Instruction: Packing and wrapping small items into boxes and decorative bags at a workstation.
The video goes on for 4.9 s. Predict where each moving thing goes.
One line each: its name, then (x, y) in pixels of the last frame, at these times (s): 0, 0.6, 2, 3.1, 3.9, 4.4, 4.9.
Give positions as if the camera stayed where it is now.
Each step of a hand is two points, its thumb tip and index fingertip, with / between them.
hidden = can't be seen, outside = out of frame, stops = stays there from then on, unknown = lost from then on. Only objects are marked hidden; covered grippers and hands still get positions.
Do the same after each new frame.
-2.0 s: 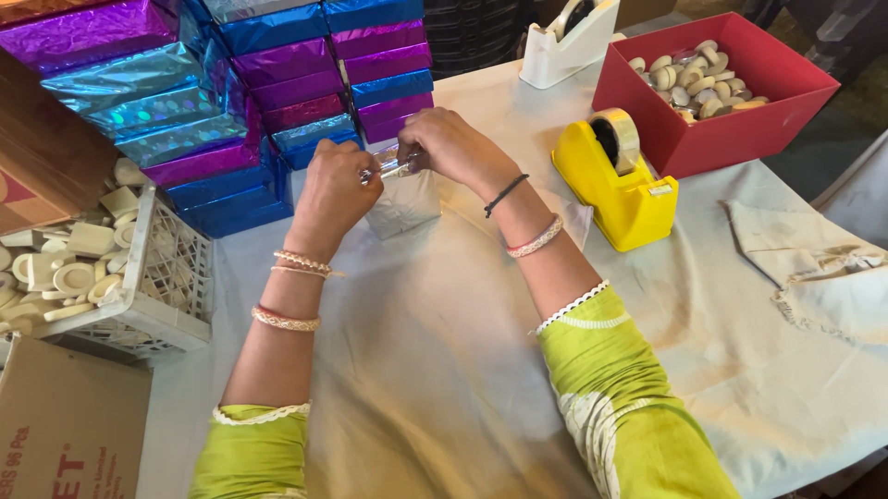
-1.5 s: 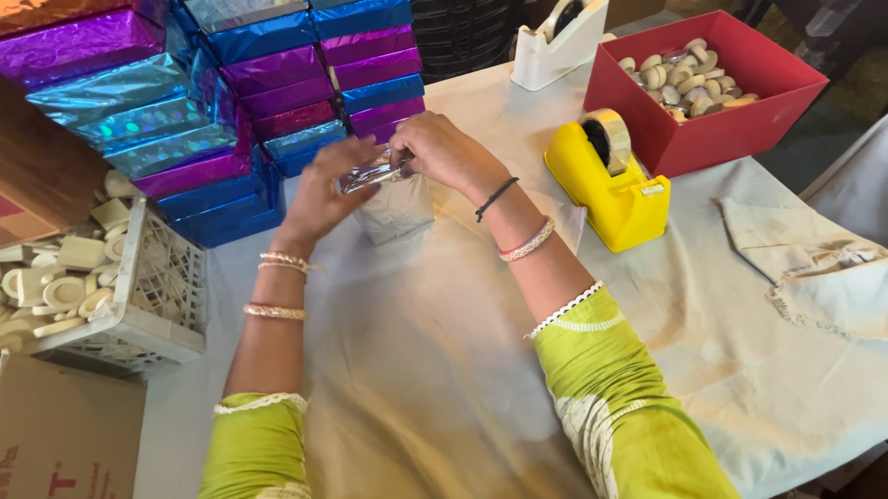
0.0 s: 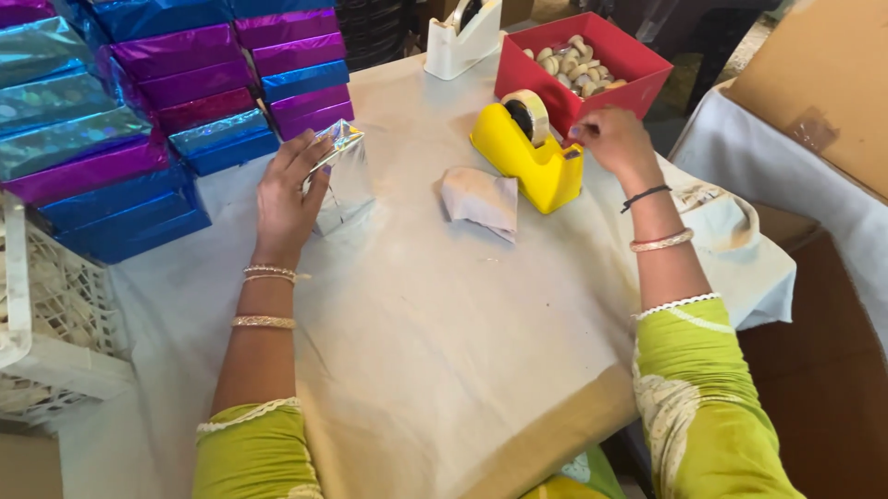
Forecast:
strip of clear tape: hidden (564, 128) (571, 131) (581, 161) (579, 165) (520, 170) (331, 138)
right hand: (577, 129)/(582, 126) (571, 128)/(577, 134) (588, 142)/(604, 125) (582, 160)/(584, 163) (581, 163)/(583, 167) (517, 171)/(522, 169) (331, 136)/(342, 129)

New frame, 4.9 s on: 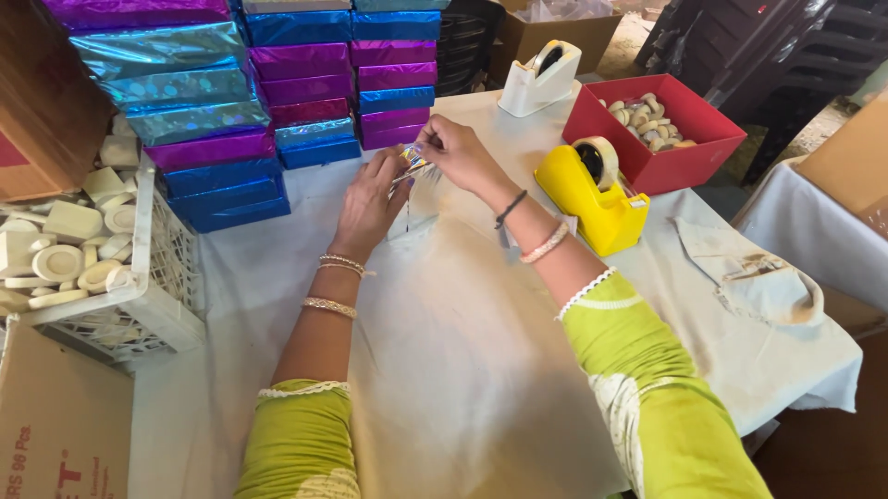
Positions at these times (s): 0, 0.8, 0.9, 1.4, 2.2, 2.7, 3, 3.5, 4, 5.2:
silver foil-wrapped box: (412, 193) (413, 197) (414, 197) (416, 196) (418, 194) (419, 190) (418, 193) (403, 181) (409, 151) (400, 162)
left hand: (407, 185)/(404, 155) (410, 186)/(405, 163) (411, 186)/(406, 161) (409, 186)/(406, 168) (412, 188)/(407, 166) (411, 187)/(403, 167) (409, 184)/(407, 150) (383, 172)/(379, 145) (347, 155)/(330, 140) (371, 168)/(329, 128)
right hand: (416, 147)/(427, 143) (414, 157)/(420, 144) (414, 159)/(419, 136) (423, 150)/(426, 147) (427, 161)/(431, 146) (469, 132)/(469, 131) (428, 164)/(422, 154) (451, 145)/(451, 147) (425, 170)/(438, 137) (437, 153)/(426, 152)

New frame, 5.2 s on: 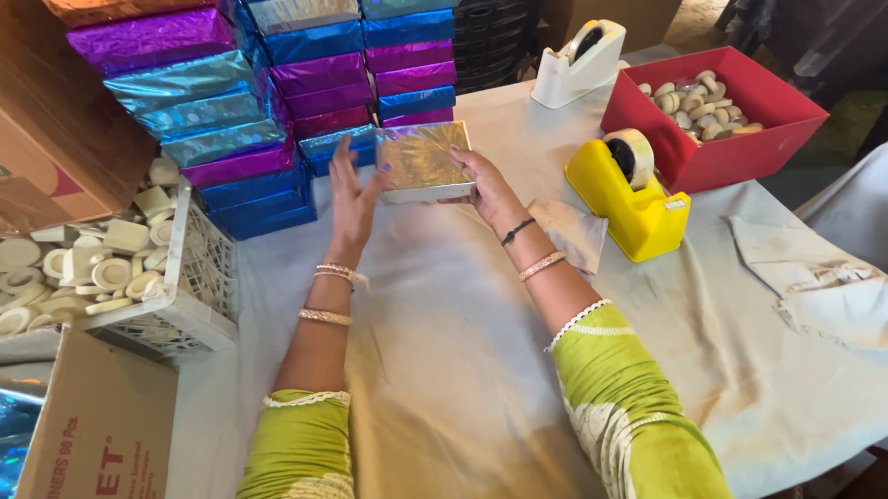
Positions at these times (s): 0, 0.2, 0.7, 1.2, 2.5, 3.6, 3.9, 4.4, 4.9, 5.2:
silver foil-wrapped box: (423, 161) (428, 159) (418, 161) outside outside hidden hidden hidden hidden hidden
left hand: (387, 171)/(346, 134) (422, 207)/(413, 147) (401, 195)/(417, 163) (304, 36)/outside outside (392, 262)/(369, 231) (288, 218)/(278, 234) (128, 238)/(104, 229) (223, 158)/(190, 164) (215, 193)/(189, 175)
right hand: (459, 150)/(450, 149) (462, 149)/(446, 152) (476, 140)/(439, 159) (459, 185)/(457, 187) (457, 191)/(456, 194) (454, 207)/(460, 203) (452, 204)/(458, 201) (457, 203)/(462, 200) stops

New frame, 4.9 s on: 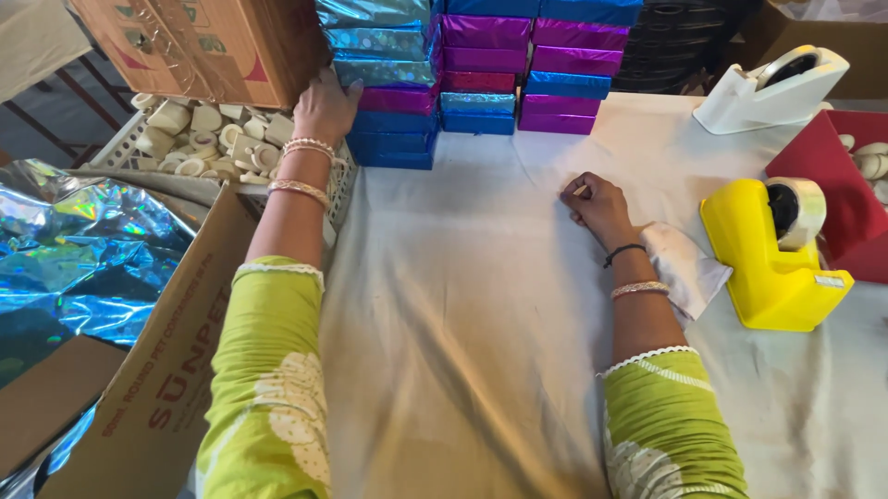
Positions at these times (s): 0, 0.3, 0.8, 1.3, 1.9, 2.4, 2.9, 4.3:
left hand: (361, 85)/(333, 83) (345, 116)/(330, 95) (345, 102)/(334, 83) (349, 111)/(329, 86) (350, 119)/(331, 72) (330, 150)/(316, 108) (186, 112)/(160, 102) (246, 134)/(232, 109)

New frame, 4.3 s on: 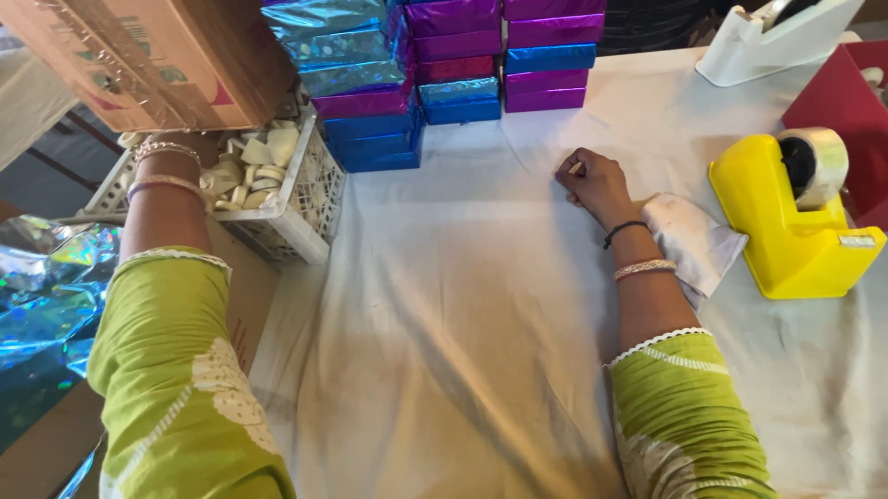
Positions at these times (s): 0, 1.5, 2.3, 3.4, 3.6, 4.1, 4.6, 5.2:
small white wiping cloth: (694, 243) (694, 243) (639, 236) (433, 194) (448, 190) (470, 182) (460, 194) (480, 190)
wooden spinning top: hidden hidden (303, 121) hidden hidden hidden (445, 157) (448, 160)
left hand: (224, 148)/(207, 124) (278, 147)/(248, 131) (315, 132)/(279, 122) (451, 158)/(447, 148) (458, 161)/(460, 151) (472, 184)/(478, 159) (464, 179)/(455, 144) (472, 182)/(449, 143)
right hand: (557, 175)/(564, 175) (552, 174)/(558, 174) (618, 214)/(618, 194) (437, 169)/(446, 150) (454, 178)/(452, 149) (479, 135)/(471, 147) (489, 139)/(454, 145) (494, 131)/(473, 150)

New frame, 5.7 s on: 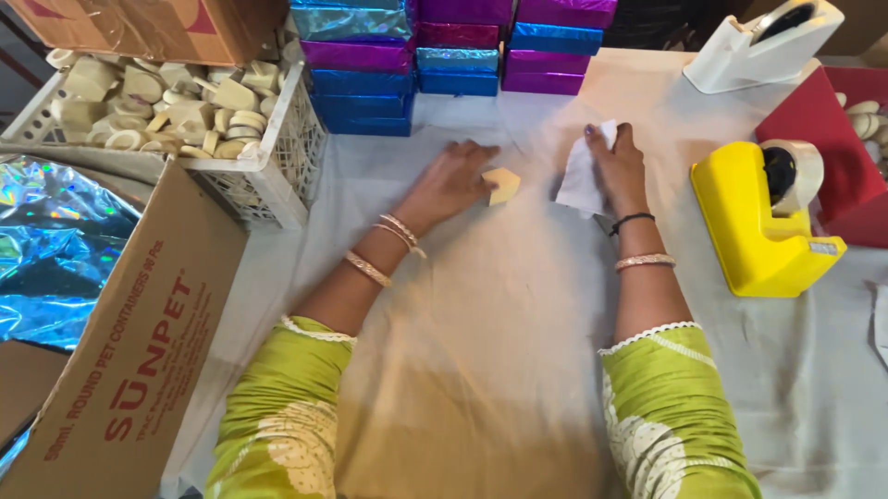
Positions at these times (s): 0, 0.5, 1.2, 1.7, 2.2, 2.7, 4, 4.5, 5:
small white wiping cloth: (584, 171) (581, 172) (580, 172) (585, 145) (522, 167) (550, 160) (605, 164) (597, 176) (591, 176)
wooden spinning top: hidden hidden hidden (335, 82) (441, 116) (534, 145) (482, 167) stops
left hand: (493, 186)/(495, 152) (242, 94)/(228, 88) (247, 98)/(199, 69) (344, 78)/(315, 40) (520, 151)/(521, 101) (536, 169)/(546, 127) (489, 143)/(477, 131) (406, 88)/(395, 91) (262, 123)/(264, 99)
right hand: (588, 128)/(607, 137) (591, 128)/(613, 141) (593, 146)/(589, 139) (610, 121)/(600, 104) (531, 127)/(529, 114) (581, 107)/(535, 106) (627, 116)/(614, 136) (598, 141)/(608, 159) (597, 138)/(609, 157)

